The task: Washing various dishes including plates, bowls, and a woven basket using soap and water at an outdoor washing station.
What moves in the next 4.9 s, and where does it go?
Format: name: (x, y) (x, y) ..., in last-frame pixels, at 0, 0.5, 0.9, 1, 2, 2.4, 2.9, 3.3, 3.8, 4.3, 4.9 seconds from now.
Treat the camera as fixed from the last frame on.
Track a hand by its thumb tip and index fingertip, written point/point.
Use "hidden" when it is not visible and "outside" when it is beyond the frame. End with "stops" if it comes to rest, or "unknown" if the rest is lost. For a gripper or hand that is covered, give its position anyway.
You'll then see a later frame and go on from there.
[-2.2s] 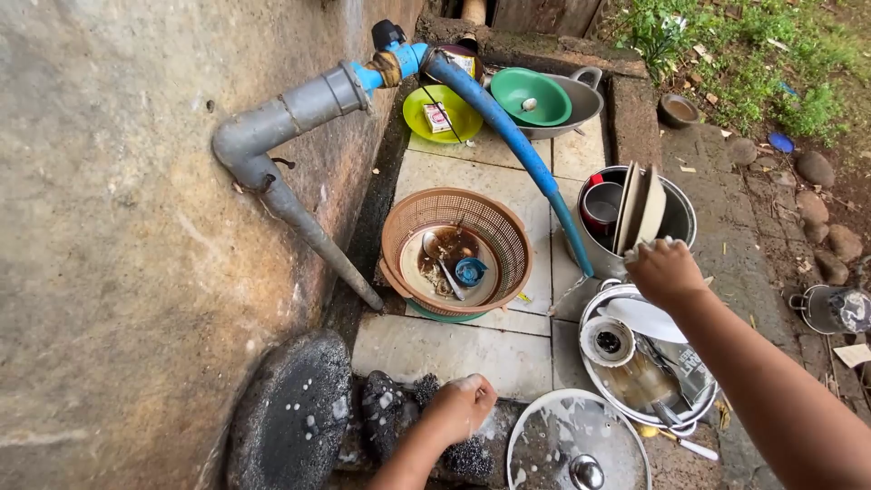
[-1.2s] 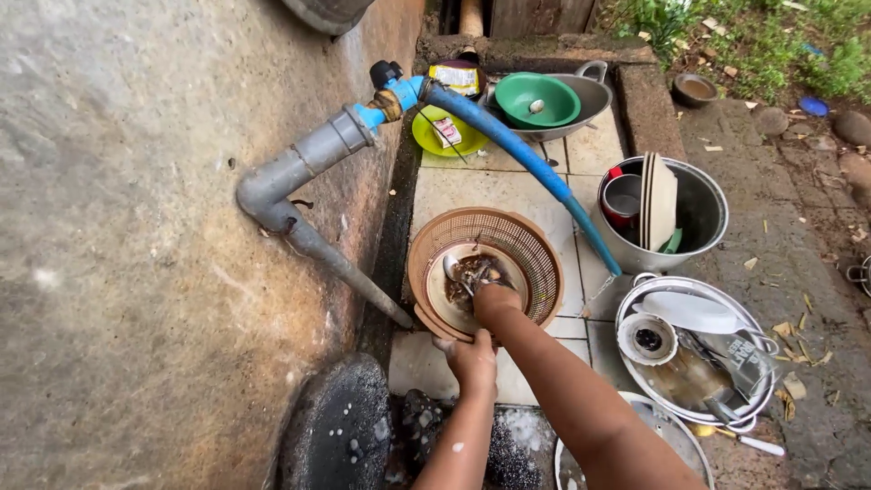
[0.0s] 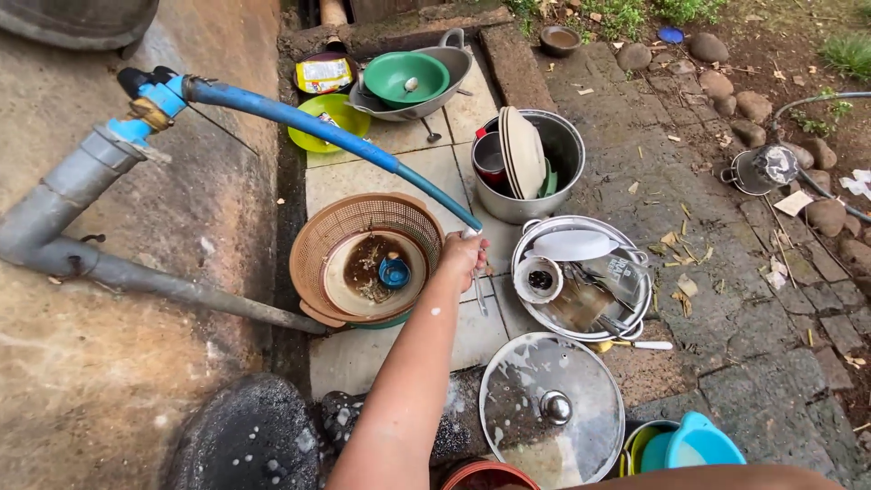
metal spoon: (474, 268) (486, 244) (482, 240) (468, 256) (475, 333) (477, 338) (454, 352) (455, 346) (462, 343) (425, 325) (595, 271)
soapy white scrubbing cloth: hidden hidden hidden hidden (501, 303) (527, 300) (450, 315) (477, 310) (469, 308) (443, 334) (602, 272)
left hand: (480, 234)/(476, 234) (483, 219)/(501, 243) (476, 226)/(489, 255) (472, 253)/(478, 258) (478, 361)/(488, 361) (484, 370)/(486, 379) (452, 372)/(467, 390) (450, 367)/(464, 391) (459, 367)/(477, 384) (407, 332)/(410, 325) (431, 376)/(444, 387)

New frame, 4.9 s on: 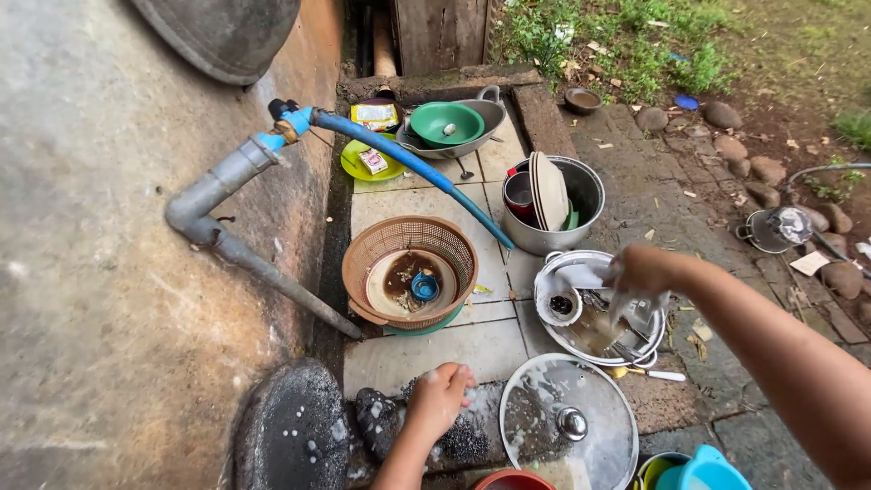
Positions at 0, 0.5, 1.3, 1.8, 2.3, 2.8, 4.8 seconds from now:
metal spoon: (612, 293) (598, 259) (578, 214) stops
soapy white scrubbing cloth: (619, 290) (551, 264) hidden hidden hidden hidden hidden
left hand: (466, 367)/(474, 381) (379, 280)/(372, 282) (392, 262)/(378, 258) (367, 290)/(356, 270) (370, 295)/(355, 275) (374, 290)/(351, 270) (415, 331)/(420, 325)
right hand: (616, 299)/(617, 288) (544, 276)/(552, 265) (450, 284)/(452, 278) (453, 282)/(455, 287) (443, 297)/(443, 292) (444, 267)/(441, 266) unknown

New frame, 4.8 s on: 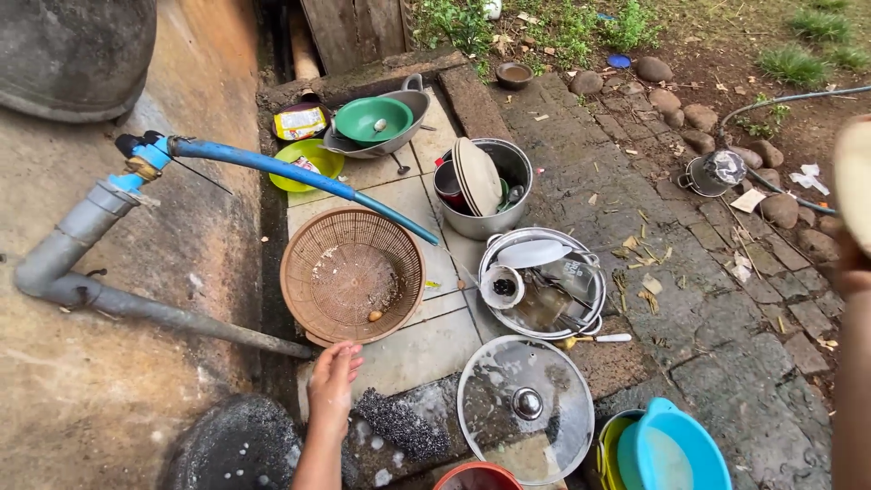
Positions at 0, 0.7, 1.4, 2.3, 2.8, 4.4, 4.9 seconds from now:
cream plate with brown rim: hidden (474, 280) (437, 283) (420, 275) (403, 248) (388, 336) (360, 338)
left hand: (347, 351)/(355, 343) (437, 313)/(430, 319) (414, 314)/(394, 304) (381, 311)/(365, 298) (357, 283)/(344, 268) (355, 370)/(338, 354) (332, 370)/(315, 348)

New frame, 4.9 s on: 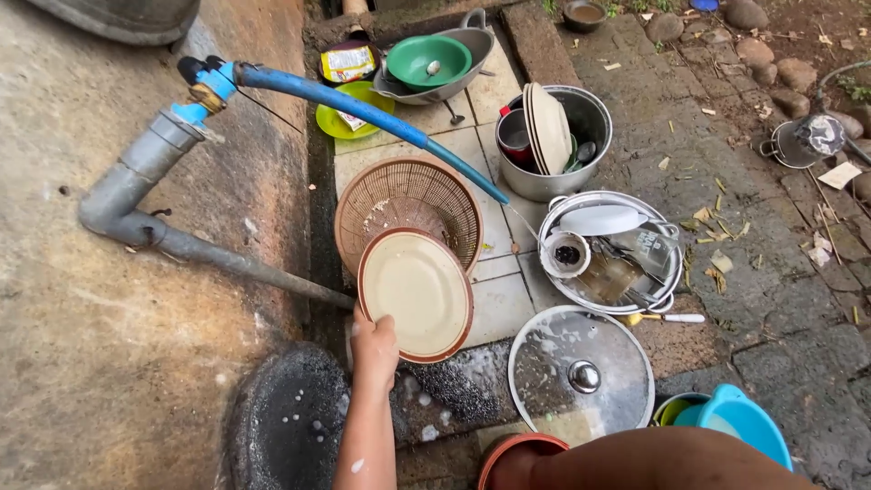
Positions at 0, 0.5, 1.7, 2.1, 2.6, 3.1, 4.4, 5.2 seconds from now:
cream plate with brown rim: (415, 295) (448, 287) (518, 322) (527, 321) (533, 327) (531, 295) (481, 274) (468, 284)
soapy white scrubbing cloth: hidden hidden (486, 279) (473, 315) (475, 325) (460, 299) (479, 337) (509, 286)
left hand: (387, 326)/(368, 302) (420, 322)/(396, 291) (481, 357)/(479, 349) (485, 361)/(476, 359) (489, 360)/(488, 351) (444, 308)/(464, 291) (421, 306)/(438, 294) (453, 320)/(444, 310)

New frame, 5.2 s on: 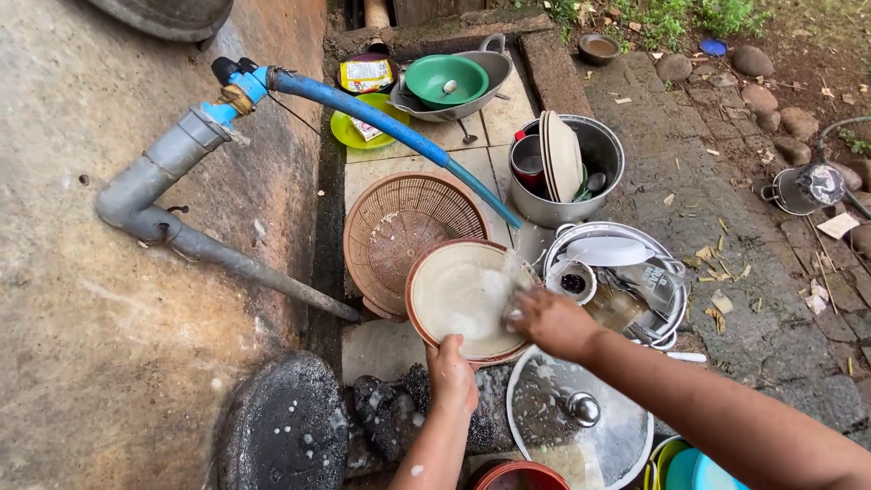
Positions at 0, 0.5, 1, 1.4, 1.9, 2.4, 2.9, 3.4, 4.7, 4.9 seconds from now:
cream plate with brown rim: (474, 301) (478, 294) (480, 300) (485, 303) (550, 337) (540, 337) (532, 326) (525, 319) (520, 326) (505, 318)
soapy white scrubbing cloth: (514, 306) (502, 325) (493, 355) (523, 323) (479, 331) (534, 304) (476, 351) (599, 257) (508, 322) (500, 334)
left hand: (455, 336)/(446, 325) (458, 343)/(440, 314) (455, 350)/(443, 323) (460, 357)/(456, 337) (492, 370)/(493, 370) (484, 339)/(494, 330) (454, 331)/(489, 323) (460, 324)/(480, 319) (454, 326)/(456, 313) (433, 319)/(446, 315)
right hand: (526, 333)/(498, 322) (534, 335)/(489, 315) (536, 362)/(480, 343) (529, 345)/(495, 311) (501, 342)/(462, 308) (519, 308)/(528, 309) (482, 401)/(463, 320) (561, 265)/(574, 261) (507, 334)/(491, 303) (512, 341)/(498, 310)

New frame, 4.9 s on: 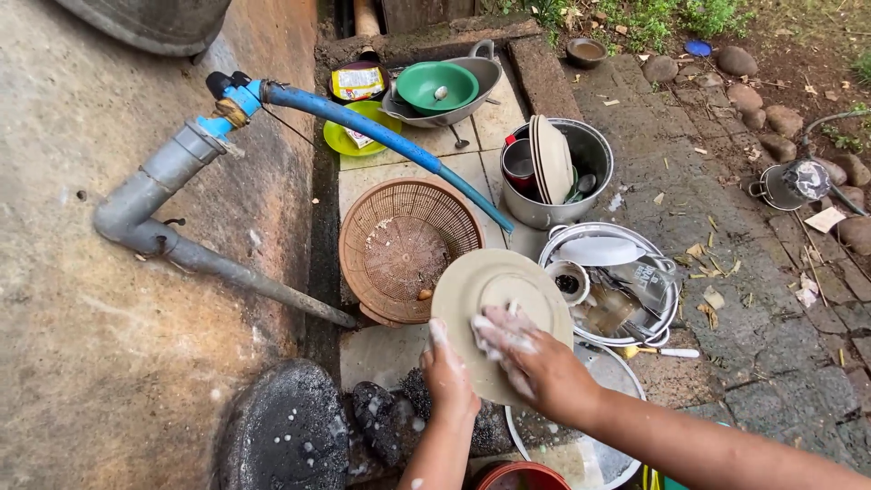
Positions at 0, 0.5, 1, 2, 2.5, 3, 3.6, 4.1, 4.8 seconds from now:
cream plate with brown rim: (501, 324) (500, 328) (485, 301) (528, 331) (535, 345) (525, 329) (517, 330) (525, 332) (552, 342)
soapy white scrubbing cloth: (497, 340) (510, 288) (496, 327) (506, 309) (554, 272) (478, 344) (561, 278) (600, 273) (516, 311)
left hand: (430, 327)/(443, 322) (436, 329)/(444, 321) (428, 316)/(436, 312) (488, 346)/(498, 335) (489, 364)/(488, 347) (459, 339)/(482, 332) (444, 326)/(465, 314) (444, 329)/(453, 319) (503, 381)/(495, 371)
right hand: (508, 346)/(494, 316) (504, 304)/(496, 279) (485, 374)/(467, 344) (501, 338)/(506, 301) (552, 294)/(534, 296) (488, 359)/(475, 342) (546, 294)/(535, 265) (573, 277)/(574, 265) (516, 357)/(490, 317)

